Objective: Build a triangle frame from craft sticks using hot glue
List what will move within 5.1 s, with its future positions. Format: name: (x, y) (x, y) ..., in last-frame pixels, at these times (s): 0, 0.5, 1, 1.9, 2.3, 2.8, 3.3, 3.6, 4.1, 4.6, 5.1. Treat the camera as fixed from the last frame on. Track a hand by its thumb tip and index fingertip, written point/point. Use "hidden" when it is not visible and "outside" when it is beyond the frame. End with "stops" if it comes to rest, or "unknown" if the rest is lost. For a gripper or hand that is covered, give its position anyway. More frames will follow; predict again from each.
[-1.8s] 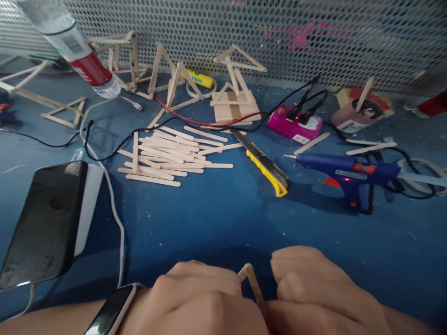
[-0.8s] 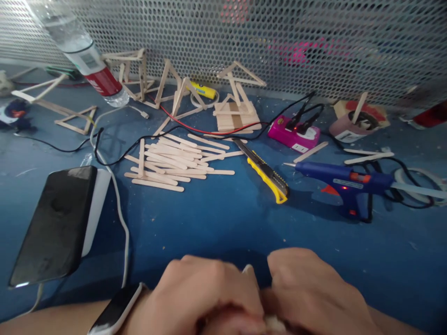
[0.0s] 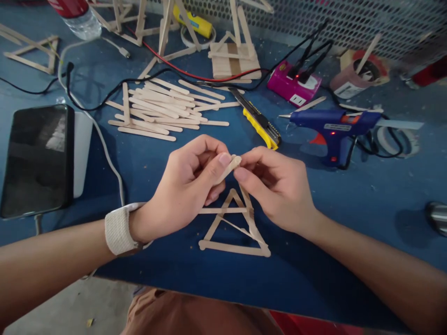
craft stick triangle frame with support arm: (236, 191) (231, 195) (231, 195) (229, 198) stops
left hand: (260, 158)/(225, 164) (262, 166)/(227, 169) (267, 167)/(229, 170) (270, 169)/(231, 174) (267, 173)/(232, 177) (260, 174)/(231, 176) (260, 173)/(231, 177) (260, 174)/(232, 179) (262, 175)/(231, 179) (264, 173)/(230, 177) (268, 181)/(232, 182)
right hand: (219, 175)/(232, 175) (221, 173)/(235, 175) (224, 171)/(235, 171) (232, 169)/(237, 173) (236, 172)/(238, 174) (231, 175)/(238, 181) (227, 176)/(239, 184) (232, 176)/(240, 180) (230, 180)/(232, 177) (221, 178)/(236, 180) unknown

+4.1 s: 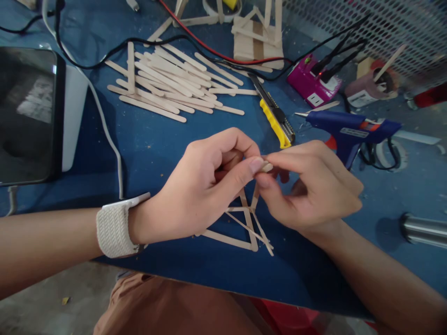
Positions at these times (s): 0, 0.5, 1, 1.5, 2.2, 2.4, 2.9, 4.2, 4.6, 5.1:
craft stick triangle frame with support arm: (249, 192) (248, 191) (250, 192) (255, 195) (253, 191) (254, 193) (256, 194) (258, 194) stops
left hand: (292, 170)/(253, 171) (296, 168)/(253, 168) (300, 177)/(255, 173) (305, 183)/(257, 176) (294, 176)/(258, 168) (295, 176)/(257, 171) (297, 182)/(258, 177) (314, 187)/(261, 179) (311, 190)/(263, 184) (260, 178)/(256, 167)

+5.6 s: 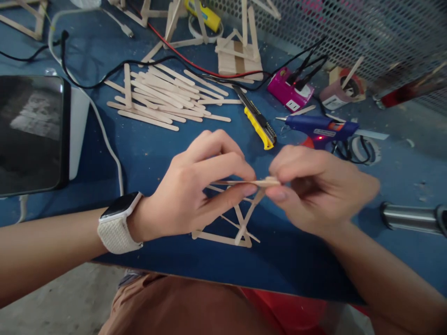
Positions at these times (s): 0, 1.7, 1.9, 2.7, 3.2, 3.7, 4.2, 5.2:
craft stick triangle frame with support arm: (248, 197) (315, 209) (296, 196) (279, 188) (277, 190) (267, 193) (251, 196) (249, 195)
craft stick triangle frame with support arm: (225, 222) (237, 206) (234, 200) stops
left hand: (256, 185)/(251, 191) (239, 201)/(232, 207) (234, 193)/(230, 198) (242, 190)/(240, 194) (240, 190)/(241, 195) (235, 193)/(238, 197) (240, 190)/(238, 198) (228, 192)/(229, 194)
right hand: (248, 190)/(271, 187) (324, 227)/(324, 246) (312, 219)/(304, 231) (292, 211)/(282, 220) (288, 215)/(278, 228) (269, 225)/(266, 234) (247, 220)/(251, 230) (220, 220)/(219, 230)

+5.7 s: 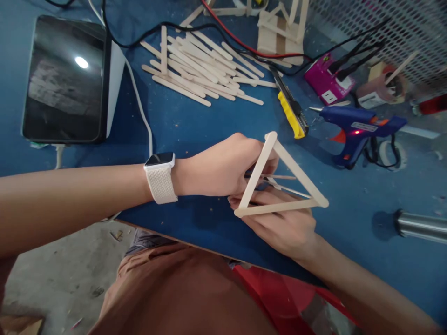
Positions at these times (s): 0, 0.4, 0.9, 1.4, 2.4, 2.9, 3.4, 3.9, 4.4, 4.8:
craft stick triangle frame with support arm: (277, 184) (276, 186) (276, 184) (275, 177) (267, 166) (270, 166) (271, 167) (272, 167) (277, 166) (275, 171)
right hand: (238, 198)/(230, 203) (240, 206)/(233, 205) (242, 211)/(234, 206) (245, 210)/(232, 203) (243, 214)/(231, 196) (245, 211)/(231, 196) (244, 212)/(231, 195) (244, 212)/(231, 198) (246, 210)/(233, 196) (245, 216)/(230, 198)

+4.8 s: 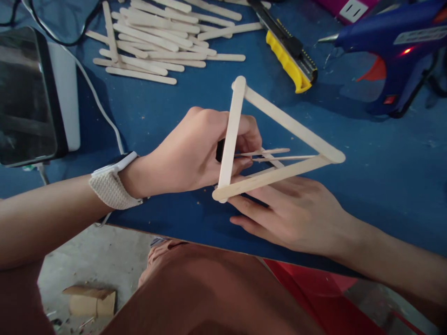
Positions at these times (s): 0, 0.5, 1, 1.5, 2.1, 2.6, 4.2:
craft stick triangle frame with support arm: (266, 145) (267, 146) (272, 150) (267, 169) (261, 187) (261, 190) (245, 169)
left hand: (248, 156)/(251, 155) (245, 157)/(253, 155) (243, 153)/(258, 155) (251, 153)/(257, 158) (227, 149)/(226, 164) (203, 200)/(226, 202) (208, 219)/(225, 197)
right hand: (235, 205)/(219, 186) (235, 204)/(219, 186) (235, 206)/(224, 190) (236, 204)/(219, 187) (238, 208)/(218, 185) (239, 206)/(216, 189) (225, 215)/(228, 199)

